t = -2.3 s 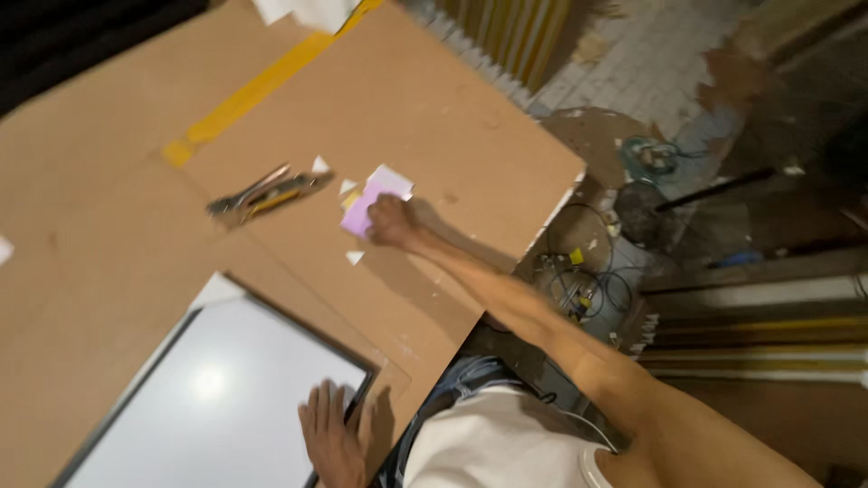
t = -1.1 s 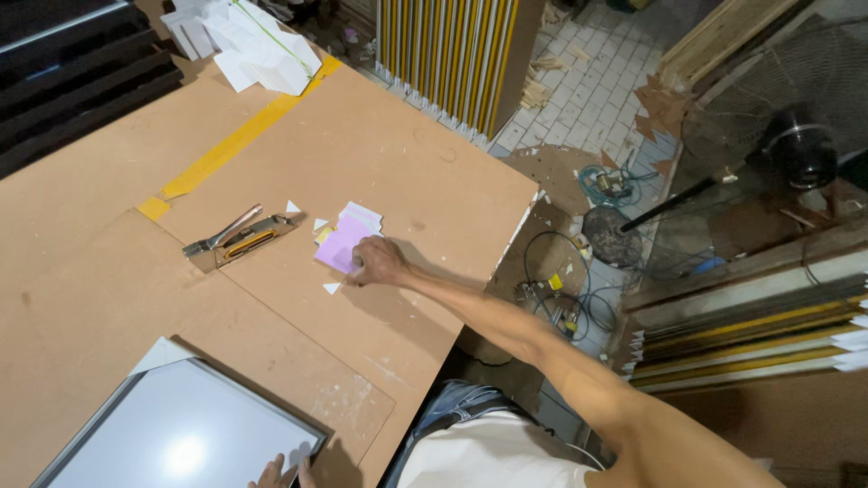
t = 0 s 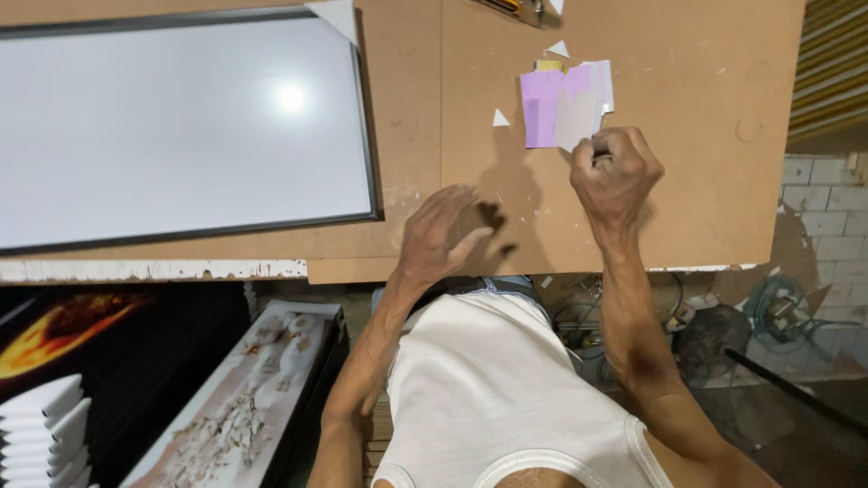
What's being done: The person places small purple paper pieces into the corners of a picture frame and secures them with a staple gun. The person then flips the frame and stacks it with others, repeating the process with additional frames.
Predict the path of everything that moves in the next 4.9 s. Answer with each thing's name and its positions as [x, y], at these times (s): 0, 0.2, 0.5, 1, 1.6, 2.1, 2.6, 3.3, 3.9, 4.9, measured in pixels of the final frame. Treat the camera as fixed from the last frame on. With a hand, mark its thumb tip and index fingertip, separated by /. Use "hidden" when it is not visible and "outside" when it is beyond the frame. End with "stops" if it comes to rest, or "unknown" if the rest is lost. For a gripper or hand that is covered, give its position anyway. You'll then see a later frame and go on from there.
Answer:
purple and white paper corner piece: [578, 111] [493, 195] [424, 253] [342, 254] [307, 232] [307, 224] [307, 222] [308, 213] [297, 185] [320, 186]
left hand: [483, 229]/[472, 196] [501, 210]/[497, 184] [465, 235]/[455, 225] [409, 270]/[402, 252] [380, 249]/[372, 230] [378, 248]/[369, 231] [377, 245]/[371, 231] [386, 241]/[380, 229] [385, 228]/[380, 224] [378, 240]/[389, 236]
right hand: [591, 144]/[594, 151] [544, 180]/[538, 187] [492, 206]/[493, 200] [437, 218]/[440, 214] [410, 199]/[418, 200] [408, 198]/[416, 196] [409, 198]/[418, 196] [426, 214]/[403, 191] [395, 209]/[405, 203] [401, 225]/[404, 222]

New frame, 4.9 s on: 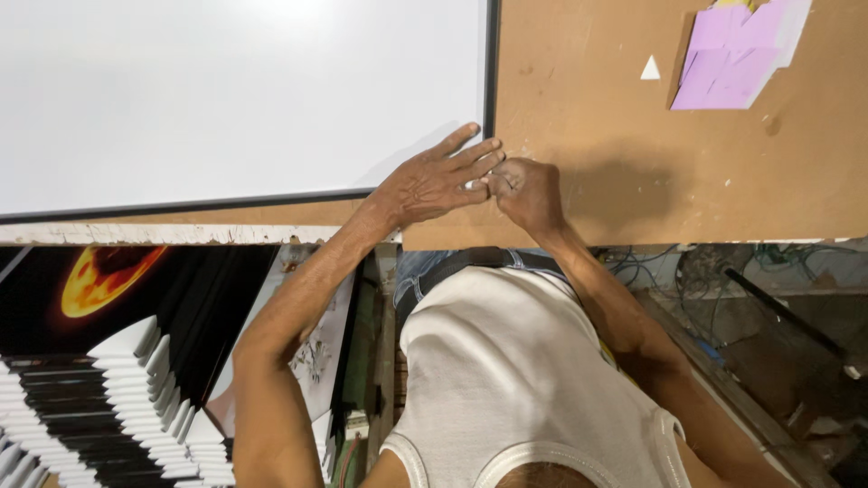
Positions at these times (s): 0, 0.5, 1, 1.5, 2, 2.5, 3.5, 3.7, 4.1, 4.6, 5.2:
long black picture frame with white panel: [237, 102] [237, 102] [237, 102] [237, 102] [237, 102] [237, 102] [24, 97] [66, 112] [134, 174] [42, 246] outside
metal staple gun with yellow grip: hidden hidden hidden [552, 220] [553, 212] [620, 167] [646, 148] stops
purple and white paper corner piece: [479, 180] [484, 173] [473, 184] [469, 176] [471, 174] [464, 193] [182, 360] stops
left hand: [462, 190]/[478, 187] [467, 189]/[470, 191] [476, 191]/[481, 186] [482, 190]/[502, 189] [489, 189]/[506, 190] [490, 179]/[501, 171] [254, 183]/[274, 194] [275, 210]/[290, 227] [290, 233]/[300, 253] [198, 167]/[230, 162] unknown
right hand: [489, 174]/[492, 169] outside unknown

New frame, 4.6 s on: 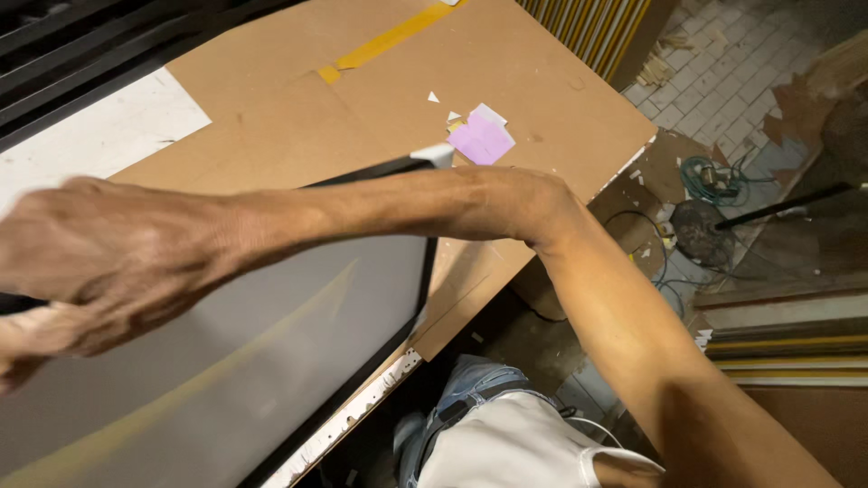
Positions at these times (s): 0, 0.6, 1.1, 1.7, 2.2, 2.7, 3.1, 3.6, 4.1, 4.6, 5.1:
long black picture frame with white panel: [203, 366] [148, 337] [179, 424] [189, 411] [204, 384] stops
purple and white paper corner piece: hidden hidden [472, 145] [478, 136] [486, 135] [393, 222] [415, 253] [374, 190] [358, 186] stops
left hand: [261, 422]/[281, 414] outside [170, 303]/[142, 322] [167, 321]/[171, 322] [254, 274]/[238, 263] [372, 258]/[390, 263] [381, 283]/[384, 287] [351, 208]/[349, 216] [342, 206]/[338, 210] [346, 204]/[345, 201] [339, 199]/[343, 221]
right hand: [42, 379]/[58, 314] [385, 224]/[371, 228] [380, 367]/[384, 375] [478, 180]/[496, 153] [495, 164]/[497, 155] [396, 267]/[404, 234] [439, 251]/[440, 229] [409, 207]/[409, 193] [385, 206]/[386, 202] [382, 211]/[379, 212] [387, 211]/[387, 214]

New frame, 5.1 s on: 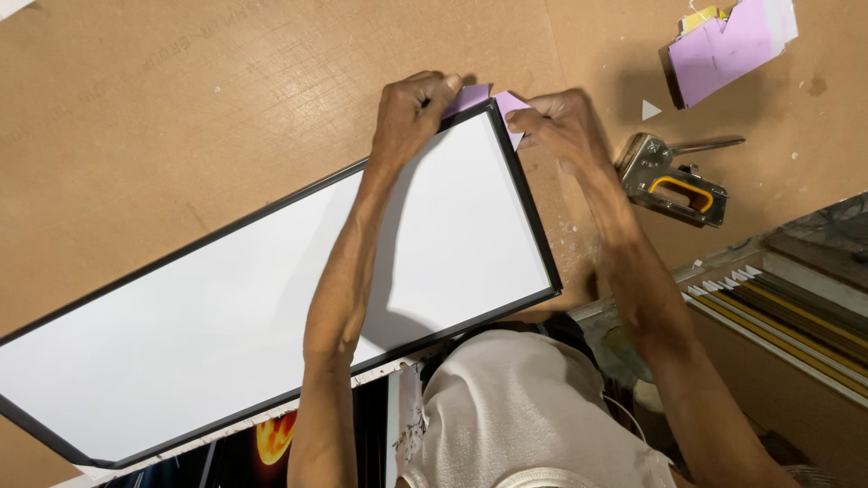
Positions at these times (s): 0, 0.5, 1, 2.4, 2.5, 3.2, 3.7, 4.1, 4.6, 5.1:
long black picture frame with white panel: [278, 298] [287, 289] [303, 288] stops
metal staple gun with yellow grip: [675, 186] [675, 186] [675, 186] [675, 186] [675, 186] [675, 186] [657, 178] [654, 189] [610, 90] [537, 69]
purple and white paper corner piece: [491, 100] [491, 105] [489, 104] [490, 105] [491, 102] [481, 94] [480, 94] [481, 93] [484, 97] [473, 106]
left hand: [454, 83]/[449, 111] [467, 126]/[463, 102] [465, 131]/[464, 100] [479, 115]/[481, 84] [491, 129]/[478, 84] [508, 113]/[470, 91] [502, 110]/[486, 98] [512, 111]/[497, 95] [524, 114]/[505, 101] [520, 118]/[502, 109]
right hand: [515, 116]/[512, 116] [518, 119]/[513, 119] [501, 125]/[499, 130] [498, 109]/[491, 69] [502, 101]/[488, 67] [499, 91]/[474, 66] [668, 178]/[676, 124] [685, 202]/[687, 168] [676, 93]/[645, 65] [600, 44]/[571, 40]

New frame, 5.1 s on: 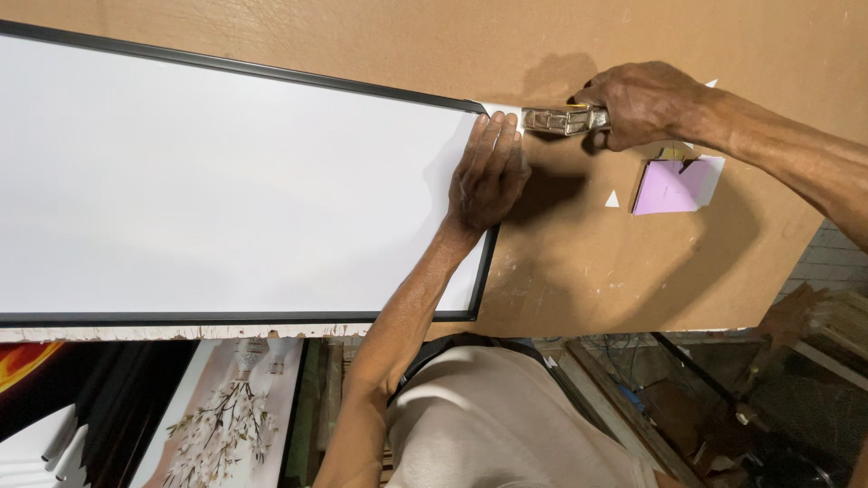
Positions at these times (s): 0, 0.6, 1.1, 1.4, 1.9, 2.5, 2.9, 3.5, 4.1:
long black picture frame with white panel: [231, 190] [231, 190] [231, 190] [231, 190] [231, 190] [231, 190] [231, 190] [345, 285] [389, 300]
metal staple gun with yellow grip: [567, 121] [610, 151] [620, 200] stops
purple and white paper corner piece: [674, 186] [674, 186] [664, 167] [667, 173] [670, 182] [552, 349] [522, 309] [510, 289] [472, 290]
left hand: [519, 153]/[518, 135] [507, 169]/[499, 141] [431, 295]/[433, 287] [456, 303]/[460, 296] [465, 336]/[469, 334] [515, 360]/[525, 349] [494, 316]/[489, 295] [468, 323]/[459, 300] [449, 316]/[449, 303]
right hand: [604, 134]/[584, 117] [599, 151]/[609, 138] [619, 177]/[647, 189] [630, 182]/[646, 196] [655, 179]/[653, 178] [592, 326]/[584, 327] [539, 292]/[533, 285] [535, 275]/[529, 255] [493, 276]/[497, 270]

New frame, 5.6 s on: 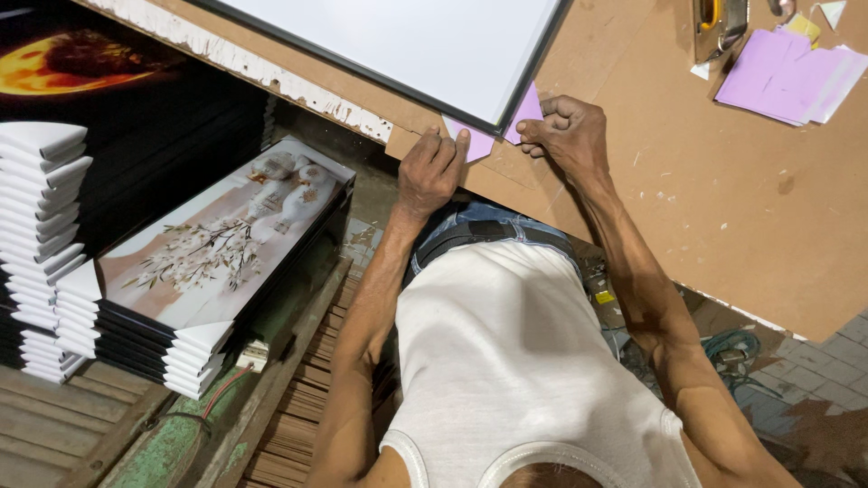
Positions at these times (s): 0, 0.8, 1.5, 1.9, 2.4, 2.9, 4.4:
metal staple gun with yellow grip: [719, 27] [719, 27] hidden hidden hidden hidden [519, 185]
purple and white paper corner piece: [499, 133] [501, 135] [515, 137] [507, 132] [496, 139] [509, 146] [517, 153]
left hand: [461, 147]/[464, 129] [467, 152]/[479, 129] [501, 134]/[496, 138] [493, 133]/[492, 130] [470, 146]/[496, 147] [477, 152]/[486, 165] [478, 165]/[490, 167]
right hand: [521, 122]/[527, 112] [521, 123]/[518, 104] [517, 136]/[525, 127] [502, 143]/[510, 135] [505, 147]/[511, 142] unknown

